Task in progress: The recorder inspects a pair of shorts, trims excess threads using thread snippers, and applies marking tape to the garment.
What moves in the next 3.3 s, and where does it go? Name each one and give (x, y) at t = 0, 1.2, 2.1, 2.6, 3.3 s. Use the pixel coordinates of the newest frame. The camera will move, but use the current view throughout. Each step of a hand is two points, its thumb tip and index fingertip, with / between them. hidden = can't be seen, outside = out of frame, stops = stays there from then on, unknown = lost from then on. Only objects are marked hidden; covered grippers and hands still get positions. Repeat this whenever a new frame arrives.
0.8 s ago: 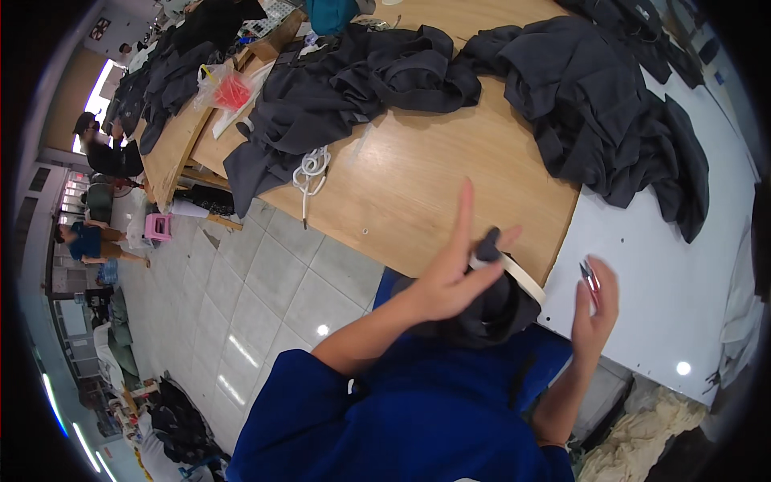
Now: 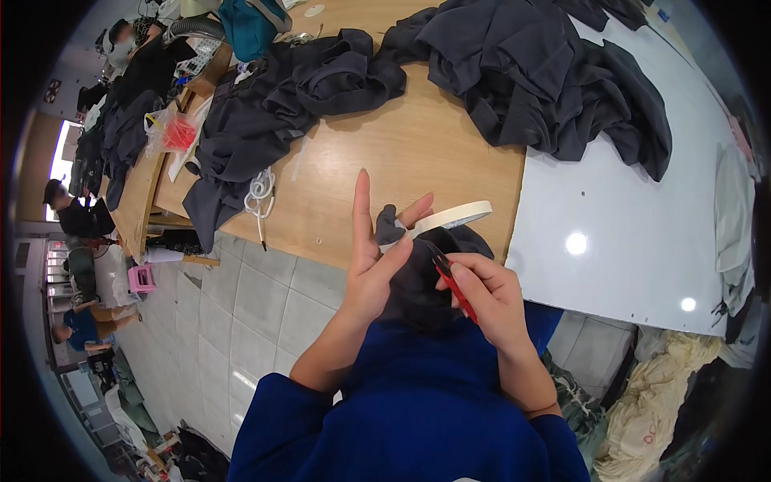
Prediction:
dark gray shorts: (428, 277) (445, 278) (445, 288) (374, 235) (221, 148)
roll of masking tape: (453, 217) (472, 235) (598, 225) (604, 215) (604, 215)
red thread snippers: (453, 284) (536, 258) (587, 246) (584, 234) (584, 234)
left hand: (406, 236)/(361, 178) (427, 246)/(391, 184) (439, 245)/(405, 185) (294, 154)/(263, 123) (258, 128)/(230, 111)
right hand: (455, 274)/(438, 263) (518, 266)/(527, 229) (579, 239)/(605, 220) (575, 243)/(610, 231) (569, 247)/(598, 229)

